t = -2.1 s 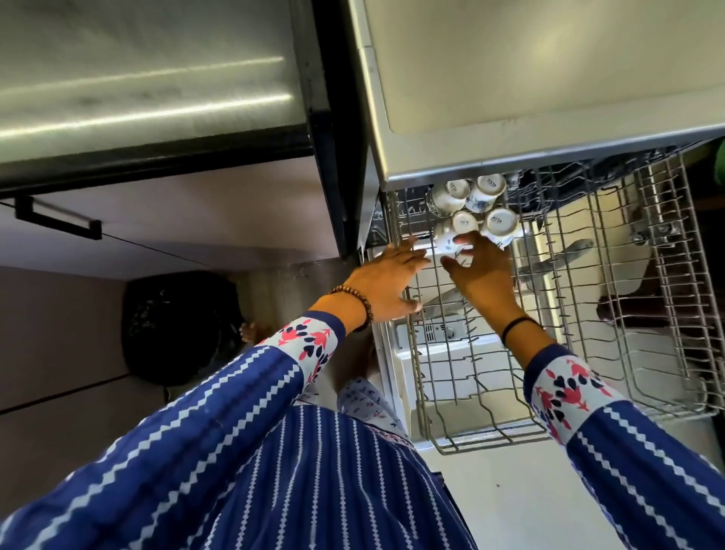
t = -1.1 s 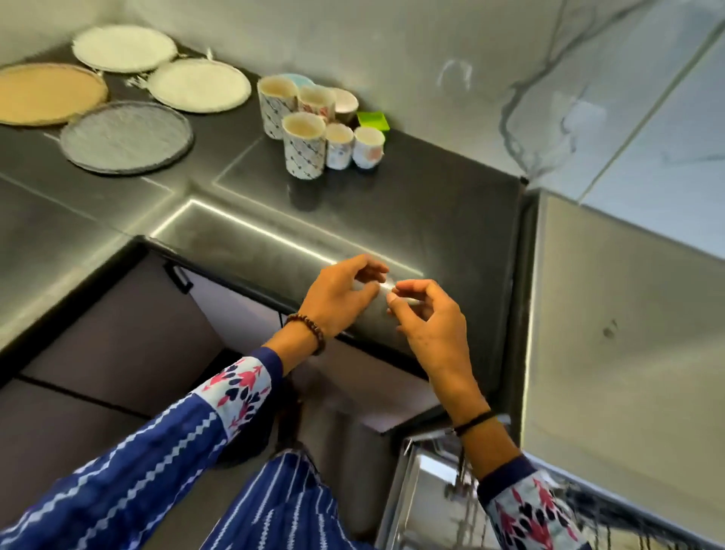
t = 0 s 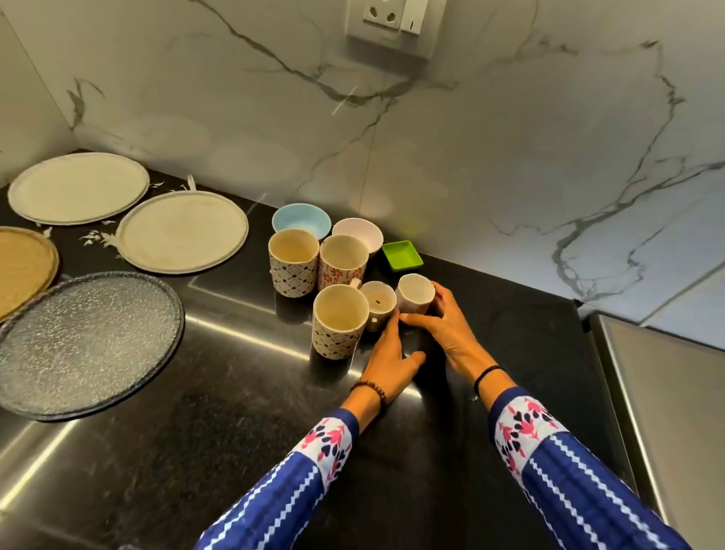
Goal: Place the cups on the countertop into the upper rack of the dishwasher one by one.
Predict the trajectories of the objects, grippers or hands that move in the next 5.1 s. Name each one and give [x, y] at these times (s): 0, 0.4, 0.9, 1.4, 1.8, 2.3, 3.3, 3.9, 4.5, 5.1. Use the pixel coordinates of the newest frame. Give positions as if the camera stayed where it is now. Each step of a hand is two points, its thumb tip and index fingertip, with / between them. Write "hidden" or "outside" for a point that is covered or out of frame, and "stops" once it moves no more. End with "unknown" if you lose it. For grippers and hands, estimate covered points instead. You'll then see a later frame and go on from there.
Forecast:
small white cup with pink flower: [415, 294] [430, 318] [464, 401] outside outside outside outside outside stops
left hand: [424, 357]/[400, 304] [426, 360]/[405, 315] [465, 428]/[446, 386] outside outside outside outside outside outside [393, 481]/[396, 467]
right hand: [402, 320]/[426, 286] [419, 346]/[441, 315] [465, 423]/[475, 397] outside outside outside outside outside outside [433, 503]/[437, 489]

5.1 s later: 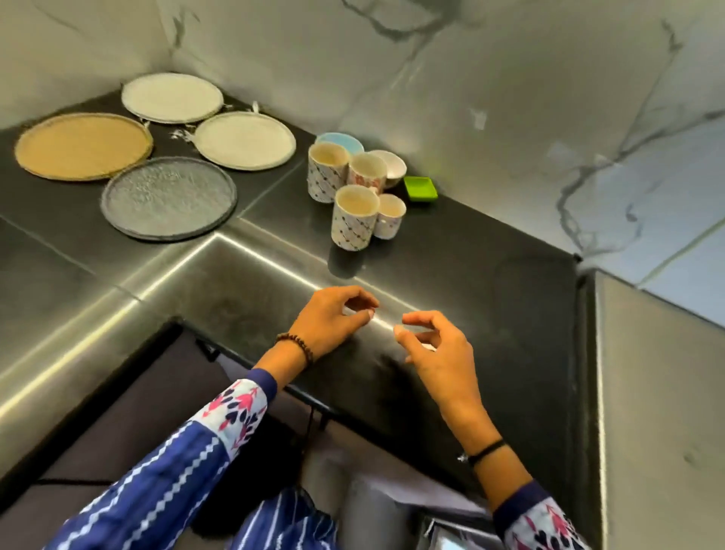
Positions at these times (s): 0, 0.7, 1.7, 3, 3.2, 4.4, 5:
small white cup with orange and dark floral print: [387, 217] [387, 217] [427, 276] outside outside outside outside
left hand: [372, 314]/[377, 307] [395, 261]/[380, 225] [406, 296]/[413, 268] outside outside outside outside
right hand: [398, 329]/[403, 321] [394, 238]/[406, 213] [409, 286]/[438, 276] outside outside outside outside

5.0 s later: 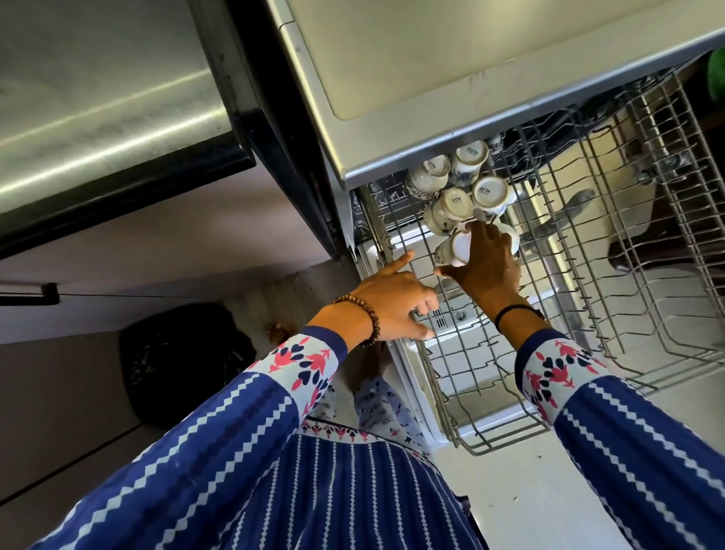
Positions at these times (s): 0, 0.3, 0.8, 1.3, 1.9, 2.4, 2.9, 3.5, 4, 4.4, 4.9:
left hand: [438, 329]/[439, 306] [437, 329]/[439, 304] [437, 330]/[439, 305] [441, 330]/[443, 303] [448, 289]/[456, 260] [329, 187]/[335, 144] outside outside outside outside outside
right hand: [437, 271]/[467, 230] [478, 253]/[488, 235] [491, 260]/[491, 227] [492, 243]/[513, 226] [479, 260]/[489, 245] [363, 193]/[365, 176] outside outside outside outside outside

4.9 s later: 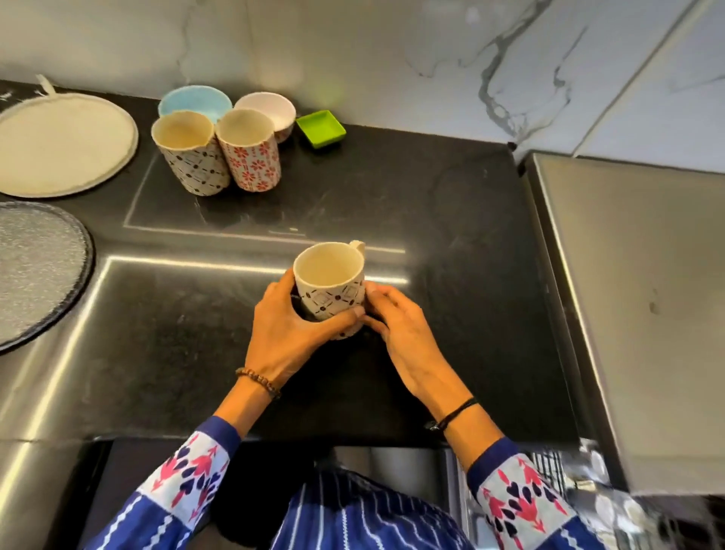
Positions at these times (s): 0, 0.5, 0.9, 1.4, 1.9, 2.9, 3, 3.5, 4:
white mug with black lattice pattern: [331, 287] [593, 484] outside outside outside outside stops
left hand: [361, 315]/[323, 264] outside/[580, 444] outside outside outside outside outside outside outside
right hand: [372, 291]/[356, 290] [640, 470]/[572, 447] outside outside outside outside/[660, 544] outside/[656, 540] outside/[655, 548] outside

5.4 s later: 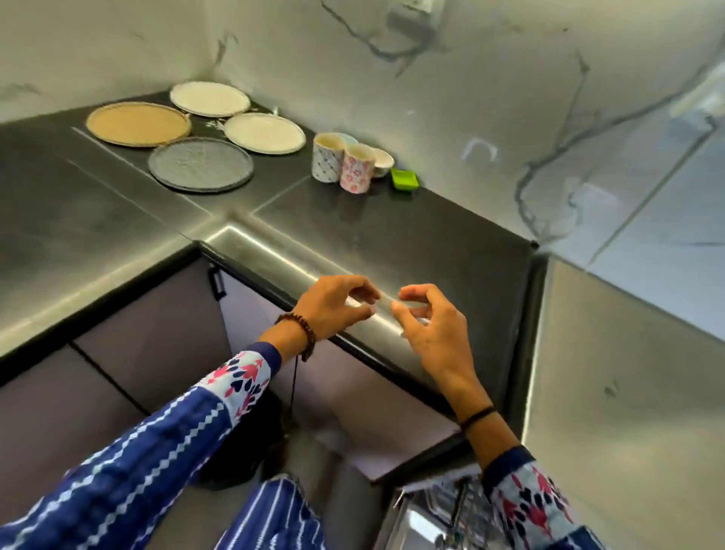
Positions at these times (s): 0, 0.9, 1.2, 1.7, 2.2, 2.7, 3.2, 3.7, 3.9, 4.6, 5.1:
white mug with red flowers: [357, 168] [357, 168] [359, 165] [362, 182] [373, 218] [447, 295] outside outside outside outside outside
left hand: [374, 310]/[376, 299] [344, 196]/[337, 178] [356, 195]/[342, 171] [361, 203]/[351, 184] [377, 236]/[373, 209] [447, 320]/[456, 276] outside/[591, 529] outside outside outside outside
right hand: [393, 304]/[402, 295] [346, 189]/[368, 181] [345, 183]/[370, 171] [355, 200]/[372, 193] [382, 242]/[384, 229] [469, 314]/[447, 298] outside/[564, 542] outside outside outside outside

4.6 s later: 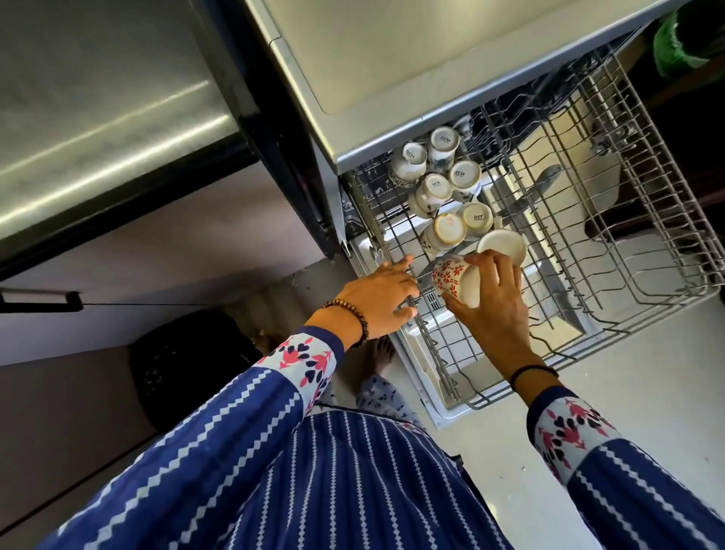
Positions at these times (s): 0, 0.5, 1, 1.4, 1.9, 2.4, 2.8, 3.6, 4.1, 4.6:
white mug with black lattice pattern: [502, 247] [502, 247] [502, 247] [515, 241] [519, 244] [522, 248] [541, 257] hidden hidden hidden
left hand: [416, 308]/[418, 288] [416, 307]/[419, 289] [416, 309]/[419, 292] [418, 309]/[419, 294] [419, 307]/[420, 295] [418, 311]/[418, 300] [434, 270]/[438, 252] outside outside outside
right hand: [445, 298]/[473, 261] [457, 287]/[477, 244] [455, 277]/[478, 249] [479, 240]/[528, 229] [495, 232]/[536, 228] [524, 228]/[548, 244] [471, 254]/[488, 256] outside outside outside

